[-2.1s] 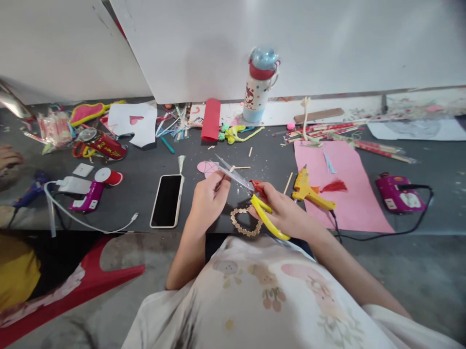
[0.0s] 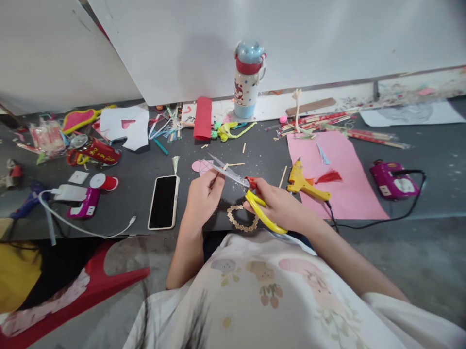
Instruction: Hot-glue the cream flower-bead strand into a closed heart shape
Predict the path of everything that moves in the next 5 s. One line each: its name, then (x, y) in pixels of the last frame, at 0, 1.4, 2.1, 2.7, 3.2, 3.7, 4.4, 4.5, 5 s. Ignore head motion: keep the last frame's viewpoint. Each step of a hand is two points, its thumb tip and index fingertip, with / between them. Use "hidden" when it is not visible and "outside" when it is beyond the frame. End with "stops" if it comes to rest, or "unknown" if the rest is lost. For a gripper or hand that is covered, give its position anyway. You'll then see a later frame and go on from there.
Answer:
yellow-handled scissors: (248, 189) (250, 162) (250, 176) (251, 175) (246, 175) (243, 170) (248, 173) stops
thin wooden stick: (224, 169) hidden (231, 149) (231, 151) (225, 154) (219, 155) (211, 156) (211, 155) (223, 153)
left hand: (223, 175)/(221, 186) (277, 208)/(257, 163) (224, 158)/(230, 157) (224, 160)/(227, 171) (223, 159)/(222, 172) (221, 144)/(217, 162) (220, 152)/(226, 160) (220, 153)/(225, 163) (219, 158)/(220, 170)
right hand: (244, 203)/(248, 192) (242, 175)/(245, 174) (247, 189)/(254, 184) (247, 190)/(256, 185) (242, 188)/(251, 185) (234, 178)/(243, 180) (238, 184)/(245, 175) (238, 186)/(245, 175) (237, 188)/(244, 178)

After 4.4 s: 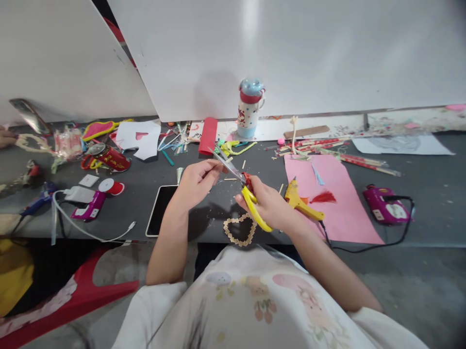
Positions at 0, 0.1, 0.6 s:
thin wooden stick: (212, 170) (213, 169) (223, 168)
left hand: (220, 167)/(225, 174) (220, 168)/(224, 177) (219, 172)/(219, 183)

